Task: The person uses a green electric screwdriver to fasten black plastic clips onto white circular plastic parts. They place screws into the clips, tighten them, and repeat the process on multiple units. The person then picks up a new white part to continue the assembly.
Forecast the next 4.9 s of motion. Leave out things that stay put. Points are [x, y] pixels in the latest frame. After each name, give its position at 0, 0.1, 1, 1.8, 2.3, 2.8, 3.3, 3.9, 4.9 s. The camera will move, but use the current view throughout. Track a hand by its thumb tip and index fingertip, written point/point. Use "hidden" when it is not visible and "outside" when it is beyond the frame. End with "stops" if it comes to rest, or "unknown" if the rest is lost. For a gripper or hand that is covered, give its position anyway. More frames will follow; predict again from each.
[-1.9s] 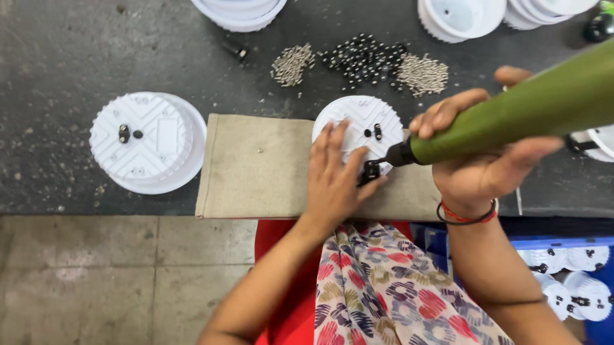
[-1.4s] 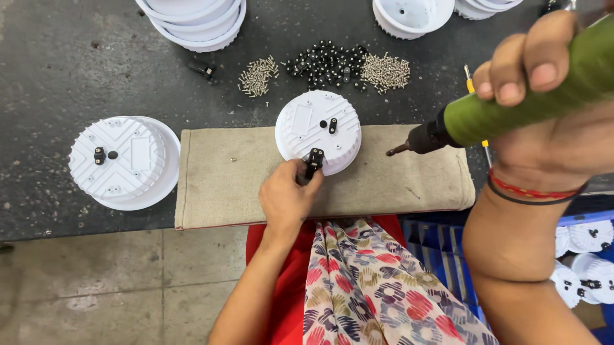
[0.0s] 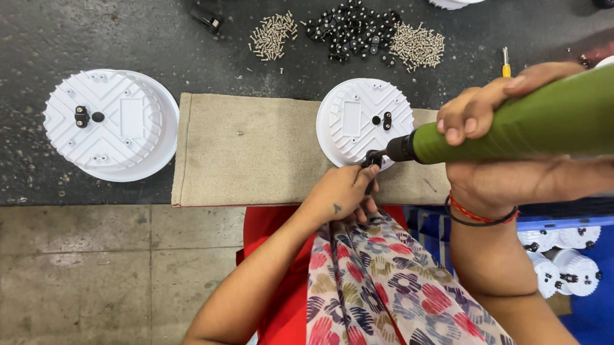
green electric screwdriver: [513, 129] [511, 130] [507, 133] [514, 126] [507, 133] [501, 126] [501, 140] [495, 139] [497, 130]
right hand: outside/[511, 112] outside/[509, 113] outside/[525, 120] outside/[529, 107] outside/[525, 121] [609, 154]/[493, 123] [613, 150]/[533, 129] [611, 164]/[499, 124] outside/[513, 120]

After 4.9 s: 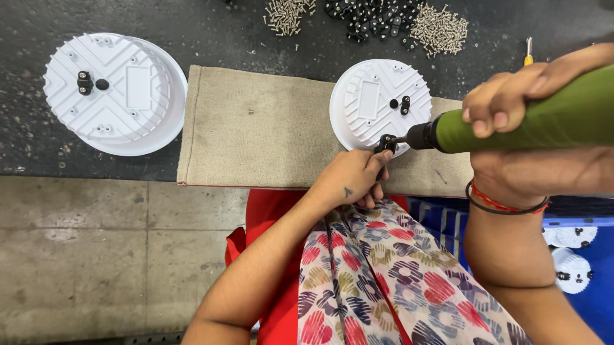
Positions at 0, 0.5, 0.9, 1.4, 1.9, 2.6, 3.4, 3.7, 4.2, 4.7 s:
green electric screwdriver: [518, 123] [515, 126] [521, 115] [520, 121] [516, 128] [540, 111] [537, 109] [577, 114] [551, 131] [542, 141]
white round ribbed plastic housing: [380, 108] [380, 108] [380, 108] [380, 108] [380, 108] [380, 108] [380, 108] [356, 130] [373, 118] [368, 114]
black plastic spring clip: [387, 145] [386, 145] [386, 145] [386, 145] [387, 145] [384, 143] [382, 143] [346, 113] [353, 94] [361, 75]
left hand: [388, 153]/[381, 182] [387, 153]/[379, 183] [387, 153]/[379, 183] [387, 153]/[380, 182] [388, 153]/[382, 183] [382, 150]/[374, 181] [379, 151]/[369, 179] [352, 103]/[291, 121] [375, 106]/[359, 69] [362, 101]/[363, 73]
right hand: outside/[536, 113] outside/[530, 112] outside/[538, 98] outside/[536, 111] outside/[524, 115] outside/[550, 101] outside/[512, 94] outside/[597, 92] outside/[525, 129] outside/[518, 134]

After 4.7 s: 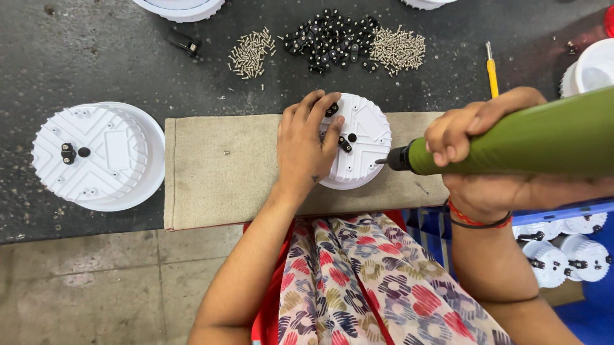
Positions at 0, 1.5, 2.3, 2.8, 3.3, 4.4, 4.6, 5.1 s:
green electric screwdriver: [508, 144] [525, 140] [523, 141] [492, 138] [488, 137] [488, 145] [484, 147] [491, 119]
black plastic spring clip: [184, 43] [184, 43] [347, 155] [344, 167] stops
left hand: [339, 122]/[335, 96] [316, 112]/[313, 79] [347, 168]/[348, 145] [347, 178]/[335, 158] [350, 176]/[337, 162] stops
right hand: outside/[486, 139] outside/[545, 125] [577, 156]/[534, 128] [503, 152]/[471, 124] [492, 144]/[466, 119] [495, 153]/[471, 126] [486, 154]/[467, 127] [498, 122]/[483, 105]

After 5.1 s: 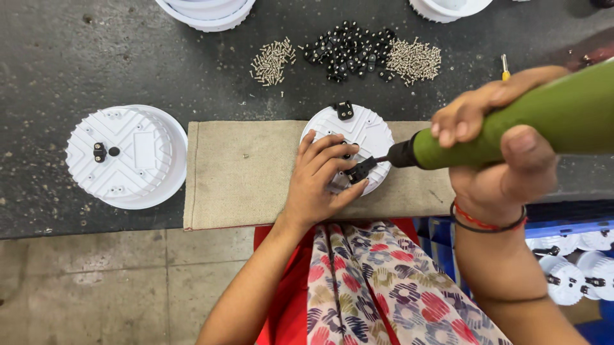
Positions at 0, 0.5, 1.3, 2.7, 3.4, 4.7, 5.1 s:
green electric screwdriver: [508, 129] [597, 174] hidden hidden hidden hidden hidden
black plastic spring clip: [360, 171] [341, 157] [336, 154] [366, 238] [355, 195] [357, 179] [359, 180]
left hand: [363, 181]/[350, 167] [344, 168]/[327, 156] [340, 163]/[322, 152] [367, 256]/[354, 239] [363, 204]/[348, 149] [358, 193]/[351, 143] [360, 194]/[351, 145]
right hand: [517, 132]/[500, 116] [564, 251]/[599, 209] [475, 256]/[506, 227] [383, 241]/[379, 235] [351, 217]/[364, 216] [408, 94]/[407, 86] [407, 93]/[406, 85]

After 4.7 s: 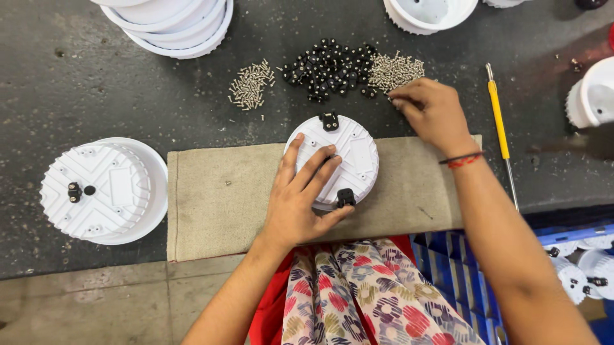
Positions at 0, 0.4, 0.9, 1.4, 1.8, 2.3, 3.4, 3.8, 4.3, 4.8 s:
green electric screwdriver: hidden hidden hidden [557, 13] [557, 13] [557, 13] [557, 13] [557, 13] [501, 119] [463, 192]
right hand: [397, 103]/[394, 95] [395, 102]/[394, 94] [360, 198]/[359, 190] [373, 201]/[356, 188] [395, 182]/[378, 165] [404, 98]/[405, 91] [352, 194]/[350, 185] [358, 202]/[348, 189] [551, 219]/[600, 182] [511, 165]/[559, 112]

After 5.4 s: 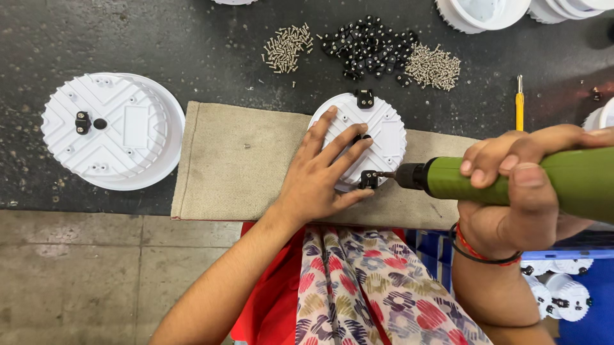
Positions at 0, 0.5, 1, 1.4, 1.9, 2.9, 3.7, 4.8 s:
green electric screwdriver: [508, 180] [502, 183] [501, 190] [510, 186] [498, 190] [516, 171] outside [538, 199]
black plastic spring clip: [368, 180] [370, 180] [372, 181] [372, 178] [373, 179] [368, 179] [342, 173] [369, 175]
left hand: [371, 191]/[369, 140] [372, 191]/[370, 141] [372, 192]/[371, 142] [373, 191]/[371, 139] [375, 189]/[373, 139] [384, 183]/[361, 139] [350, 184]/[333, 189] [372, 182]/[372, 208]
right hand: [530, 168]/[577, 140] [523, 171]/[573, 146] [486, 180]/[542, 148] [533, 165]/[584, 140] [527, 172]/[579, 146] [593, 184]/[593, 119] outside/[604, 165] outside/[552, 157]

